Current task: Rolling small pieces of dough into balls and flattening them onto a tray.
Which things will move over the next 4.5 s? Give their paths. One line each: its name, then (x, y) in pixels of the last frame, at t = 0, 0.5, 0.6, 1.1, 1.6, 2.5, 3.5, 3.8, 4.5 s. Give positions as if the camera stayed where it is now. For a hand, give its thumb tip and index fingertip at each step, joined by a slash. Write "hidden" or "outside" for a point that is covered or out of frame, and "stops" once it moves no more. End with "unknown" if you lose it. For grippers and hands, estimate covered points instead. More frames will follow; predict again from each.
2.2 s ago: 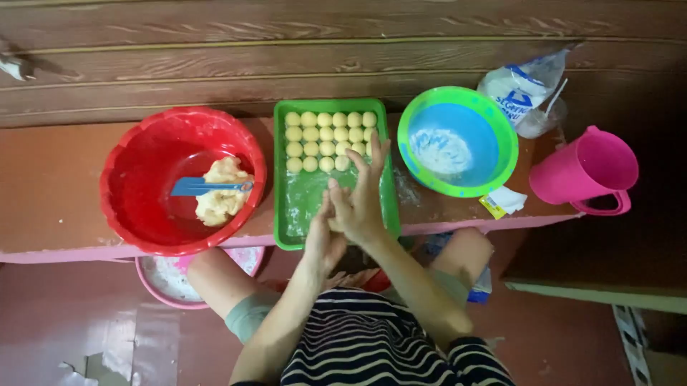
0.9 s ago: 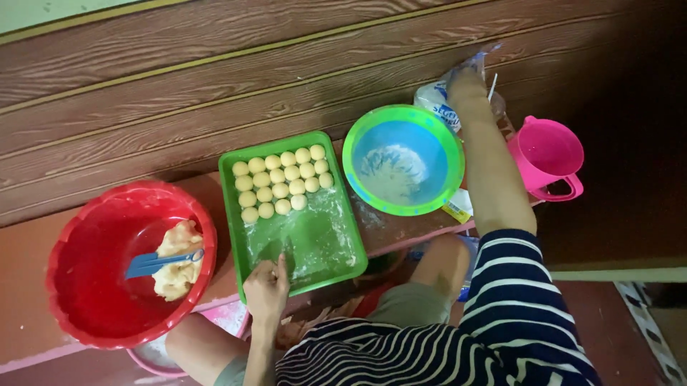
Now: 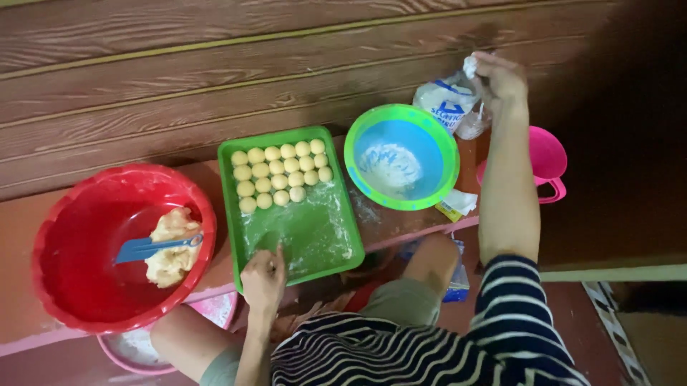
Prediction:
small piece of yellow dough: hidden hidden (253, 256) (252, 258) (244, 260) (234, 264) (242, 262) stops
left hand: (277, 250)/(274, 269) (254, 260)/(250, 250) (259, 256)/(254, 249) (259, 256)/(255, 251) (253, 254)/(246, 246) (238, 255)/(239, 254) (235, 261)/(245, 250) (231, 263)/(245, 256) (240, 260)/(249, 263)
right hand: (481, 67)/(477, 52) (310, 211)/(309, 201) (308, 215)/(304, 207) (318, 223)/(309, 213) (269, 266)/(277, 252) (273, 251)/(267, 231) (262, 269)/(271, 258) (258, 256)/(252, 239) (284, 252)/(305, 239)

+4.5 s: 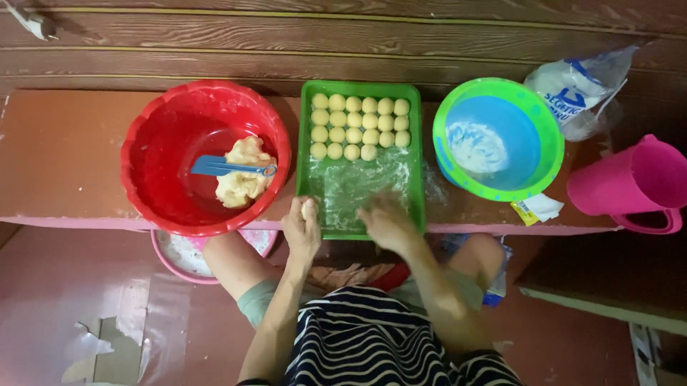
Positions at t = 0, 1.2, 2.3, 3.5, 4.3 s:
small piece of yellow dough: (308, 206) (368, 205) (369, 208) (366, 210) hidden
left hand: (310, 200)/(316, 206) (345, 174)/(352, 144) (331, 184)/(351, 137) (323, 181)/(350, 139) (288, 176)/(343, 138)
right hand: (353, 205)/(370, 199) (382, 181)/(384, 138) (391, 185)/(400, 122) (395, 195)/(403, 135) (346, 207)/(356, 140)

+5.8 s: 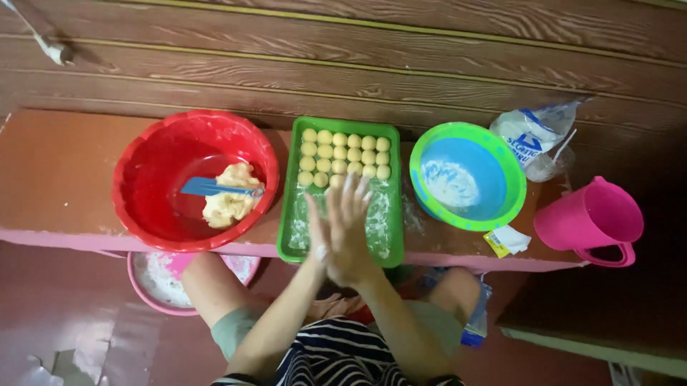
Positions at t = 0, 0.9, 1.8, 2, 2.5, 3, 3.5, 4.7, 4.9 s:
small piece of yellow dough: hidden hidden hidden (350, 222) (355, 224) (357, 184) hidden hidden hidden
left hand: (300, 195)/(347, 180) (302, 211)/(351, 200) (294, 205)/(328, 183) (295, 201)/(323, 164) (330, 231)/(324, 212) (324, 224)/(322, 217) (318, 215)/(317, 208) stops
right hand: (329, 227)/(343, 176) (341, 214)/(350, 170) (313, 250)/(307, 216) (376, 189)/(360, 176) (352, 230)/(352, 216) (353, 183)/(351, 169) (326, 203)/(314, 182) (328, 186)/(323, 176) (335, 182)/(323, 178)

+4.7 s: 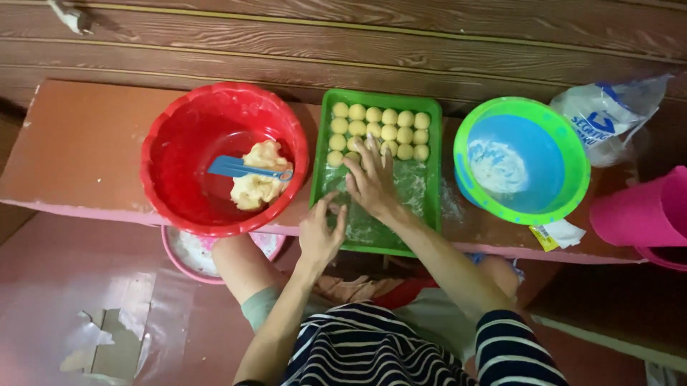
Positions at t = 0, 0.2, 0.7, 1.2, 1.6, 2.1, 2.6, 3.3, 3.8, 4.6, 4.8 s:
left hand: (344, 208)/(337, 194) (344, 207)/(336, 194) (342, 210)/(338, 209) (346, 210)/(341, 216) (349, 210)/(343, 217) (351, 215)/(343, 220) (376, 264)/(374, 211) (375, 273)/(381, 218) (377, 269)/(381, 215) (363, 230)/(355, 200) (357, 218)/(347, 193)
right hand: (350, 171)/(344, 159) (358, 166)/(345, 161) (391, 221)/(375, 212) (383, 228)/(373, 223) (379, 225)/(377, 226) (374, 224)/(375, 227) (405, 206)/(387, 187) (411, 204)/(397, 194) (409, 202)/(398, 191) (382, 222)/(374, 217) (373, 227)/(376, 227)

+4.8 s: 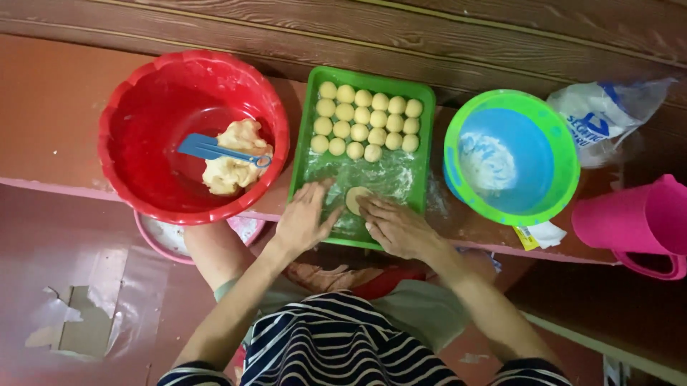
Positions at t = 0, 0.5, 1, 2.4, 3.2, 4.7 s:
small piece of yellow dough: (360, 200) (357, 199) (355, 196) (360, 204) (363, 202) (377, 190)
left hand: (343, 211)/(334, 183) (338, 207)/(332, 193) (340, 208)/(329, 200) (359, 224)/(356, 213) (364, 227)/(366, 214) (348, 193)/(350, 189)
right hand: (361, 223)/(364, 221) (356, 221)/(357, 218) (344, 216)/(346, 209) (391, 207)/(378, 194) (390, 205)/(381, 192) (369, 215)/(374, 189)

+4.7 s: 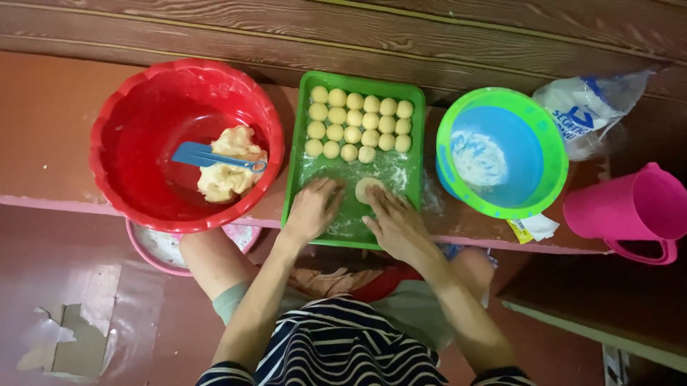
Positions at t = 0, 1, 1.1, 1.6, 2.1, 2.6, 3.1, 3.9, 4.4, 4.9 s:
left hand: (342, 194)/(343, 190) (343, 197)/(342, 198) (343, 199)/(341, 200) (352, 205)/(356, 197) (357, 243)/(376, 203) (361, 245)/(378, 200) (369, 245)/(380, 196) (344, 222)/(341, 203) (341, 221)/(330, 213) (341, 221)/(328, 217)
right hand: (364, 215)/(368, 189) (354, 212)/(355, 199) (355, 213)/(351, 192) (376, 196)/(376, 171) (397, 192)/(390, 181) (402, 187)/(392, 178) (402, 186)/(391, 180) (364, 221)/(367, 199) (358, 220)/(357, 204) (355, 218)/(349, 193)

